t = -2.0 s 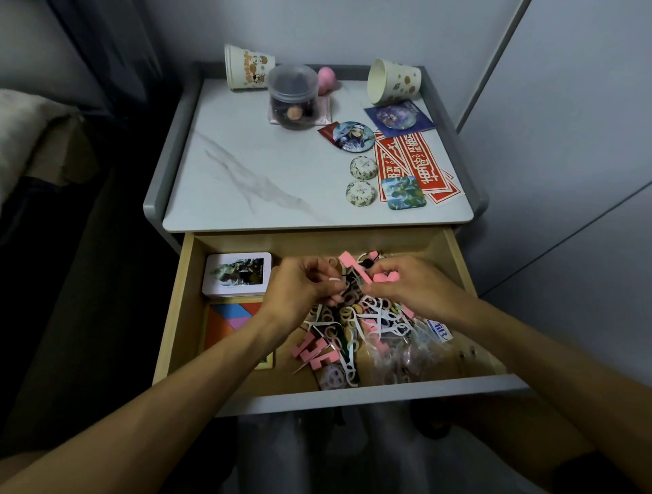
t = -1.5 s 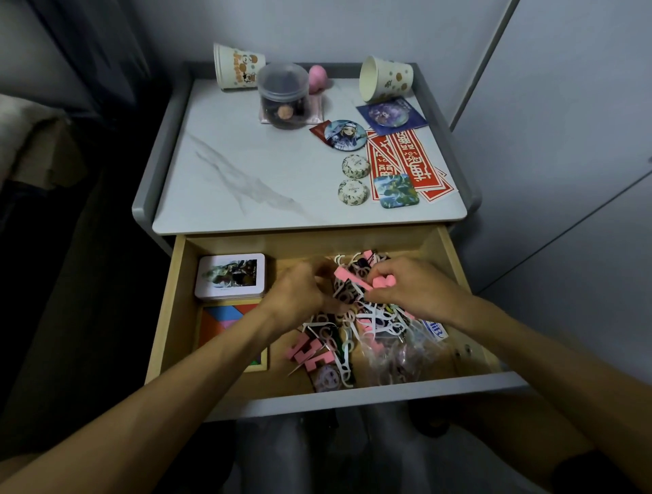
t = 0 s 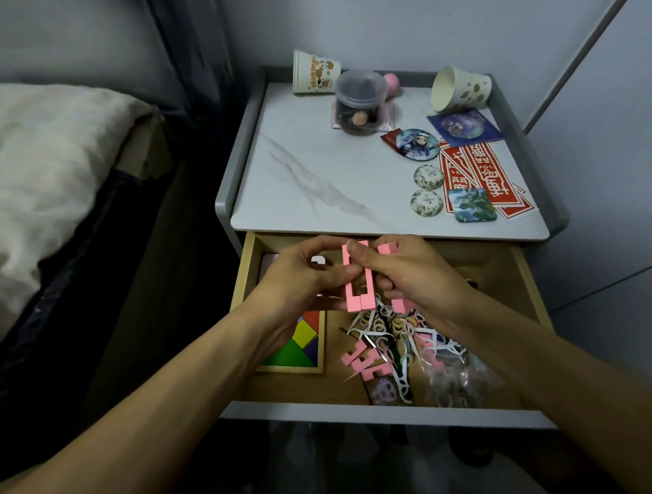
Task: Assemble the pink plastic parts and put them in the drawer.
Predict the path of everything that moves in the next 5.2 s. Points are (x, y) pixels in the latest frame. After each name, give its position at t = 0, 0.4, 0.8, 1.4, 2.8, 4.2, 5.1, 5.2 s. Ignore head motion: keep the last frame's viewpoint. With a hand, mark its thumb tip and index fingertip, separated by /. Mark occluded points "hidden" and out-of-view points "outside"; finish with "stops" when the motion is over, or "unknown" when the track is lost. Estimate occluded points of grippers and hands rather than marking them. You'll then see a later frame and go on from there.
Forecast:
long pink plastic frame pieces: (361, 277) (352, 282) (344, 270) (327, 258) (350, 280) (354, 263) (345, 257) (343, 254)
left hand: (357, 272)/(360, 253) (345, 262)/(350, 252) (336, 249)/(337, 234) (314, 235)/(316, 229) (330, 255)/(331, 257) (335, 252)/(340, 256) (322, 240)/(329, 242) (318, 237)/(327, 238)
right hand: (350, 243)/(351, 264) (342, 245)/(345, 272) (335, 257)/(342, 273) (330, 272)/(329, 285) (380, 251)/(357, 244) (363, 252)/(350, 236) (354, 255)/(342, 231) (350, 254)/(338, 228)

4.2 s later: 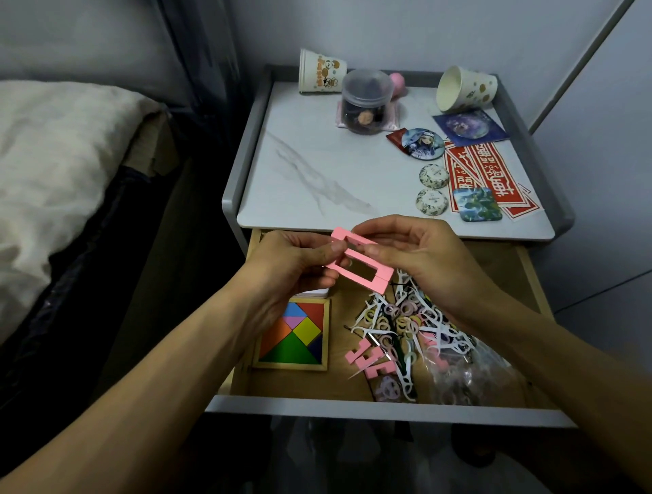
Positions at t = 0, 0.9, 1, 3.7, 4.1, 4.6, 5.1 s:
long pink plastic frame pieces: (361, 261) (351, 255) (350, 252) (273, 379) stops
left hand: (341, 249)/(346, 254) (329, 238)/(335, 240) (325, 235)/(333, 236) (239, 265)/(239, 252) (244, 267)/(245, 253) (250, 264)/(250, 251) (361, 352)/(360, 331)
right hand: (370, 249)/(357, 234) (360, 253)/(349, 228) (356, 251)/(345, 226) (300, 364)/(270, 349) (294, 361)/(267, 354) (316, 354)/(295, 332) (435, 357)/(409, 336)

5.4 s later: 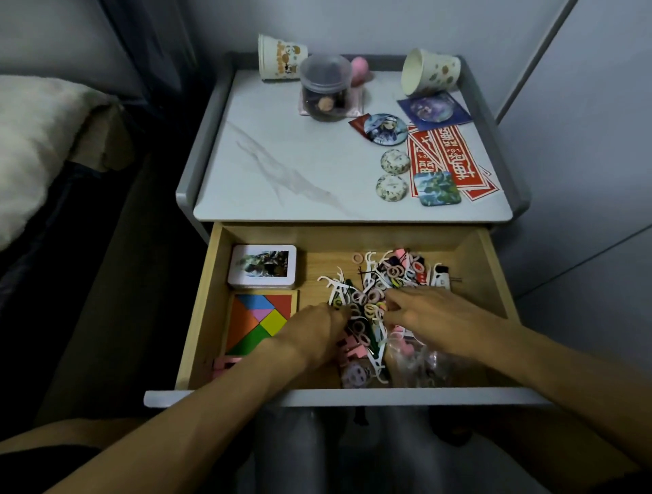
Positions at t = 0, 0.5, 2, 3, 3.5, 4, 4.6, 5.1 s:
short pink notched plastic pieces: (354, 347) (347, 345) (342, 286) (338, 261) (340, 253) (335, 250) stops
left hand: (341, 346)/(347, 316) (337, 327)/(334, 324) (327, 287)/(340, 279) (318, 265)/(324, 266) (314, 261)/(323, 260) (317, 253)/(326, 248) (308, 248)/(319, 245) (311, 252)/(317, 249)
right hand: (403, 330)/(371, 316) (357, 358)/(345, 336) (347, 281)/(344, 287) (359, 240)/(357, 221) (342, 255)/(341, 236) (334, 251)/(335, 237) (331, 256)/(333, 233) (334, 240)/(332, 223)

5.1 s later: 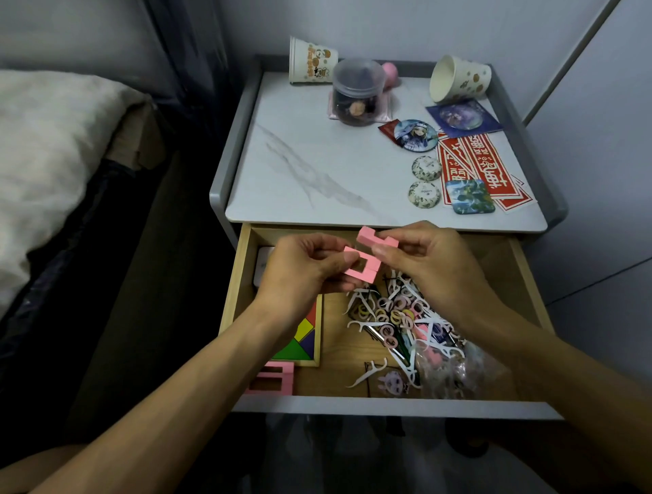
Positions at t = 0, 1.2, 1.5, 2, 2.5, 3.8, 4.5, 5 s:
short pink notched plastic pieces: (368, 256) (360, 257) (355, 257) (334, 258) (332, 290) (307, 380) (313, 383) (313, 383)
left hand: (350, 258)/(353, 255) (347, 255)/(355, 250) (342, 255)/(348, 251) (323, 259)/(327, 257) (317, 288)/(318, 281) (243, 267)/(234, 259) (326, 267)/(320, 256) (400, 310)/(426, 304)
right hand: (375, 246)/(371, 229) (365, 251)/(355, 229) (357, 252)/(349, 229) (337, 277)/(332, 233) (338, 309)/(327, 270) (322, 353)/(295, 349) (418, 293)/(402, 282) (453, 281)/(437, 271)

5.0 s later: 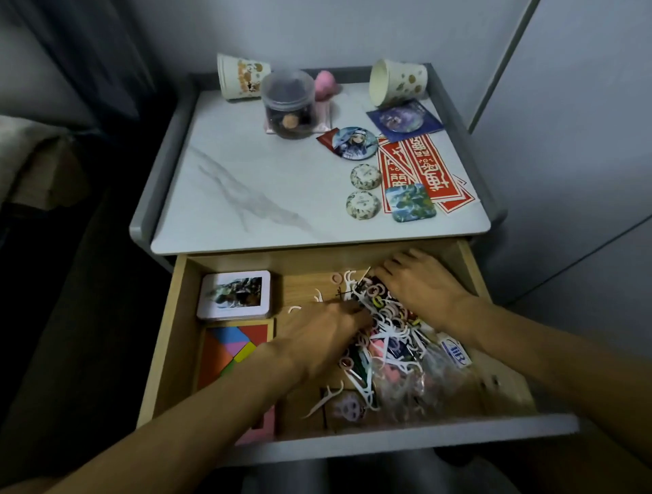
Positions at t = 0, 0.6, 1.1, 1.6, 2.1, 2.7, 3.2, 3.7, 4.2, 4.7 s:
short pink notched plastic pieces: (383, 359) (383, 359) (387, 349) (410, 302) (394, 298) (386, 287) (340, 295) (298, 289) (294, 279) (289, 281)
left hand: (351, 328)/(377, 318) (365, 322)/(382, 314) (367, 329)/(380, 317) (366, 314)/(367, 310) (356, 301)/(363, 302) (350, 285)/(353, 285) (318, 307)/(324, 296) (285, 282)/(290, 274) (273, 274)/(283, 264) (274, 279)/(279, 270)
right hand: (408, 289)/(393, 280) (407, 311)/(392, 305) (385, 354)/(391, 344) (401, 298)/(405, 301) (395, 300)/(395, 289) (388, 285)/(390, 278) (353, 273)/(347, 278) (300, 286)/(298, 285) (305, 277)/(298, 270) (297, 282)/(289, 273)

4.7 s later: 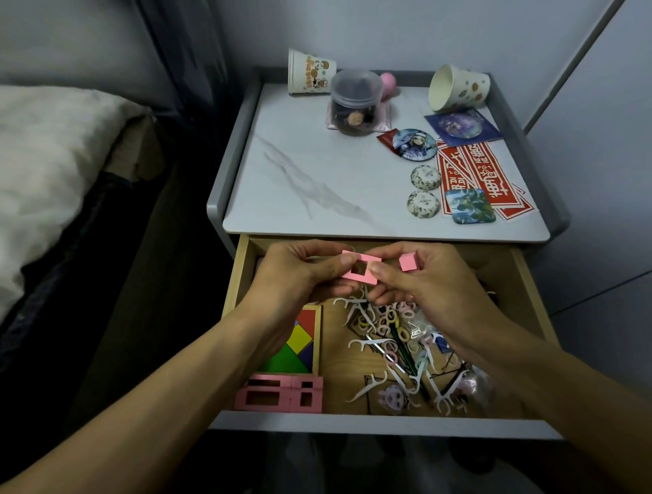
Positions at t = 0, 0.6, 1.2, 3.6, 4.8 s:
short pink notched plastic pieces: (362, 268) (359, 278) (367, 276) (263, 390) (274, 390)
left hand: (349, 264)/(353, 257) (349, 273)/(350, 267) (356, 277)/(362, 267) (227, 272)/(229, 262) (241, 264)/(240, 255)
right hand: (373, 269)/(365, 260) (385, 250)/(367, 247) (363, 260)/(359, 251) (279, 370)/(251, 366) (337, 331)/(339, 296)

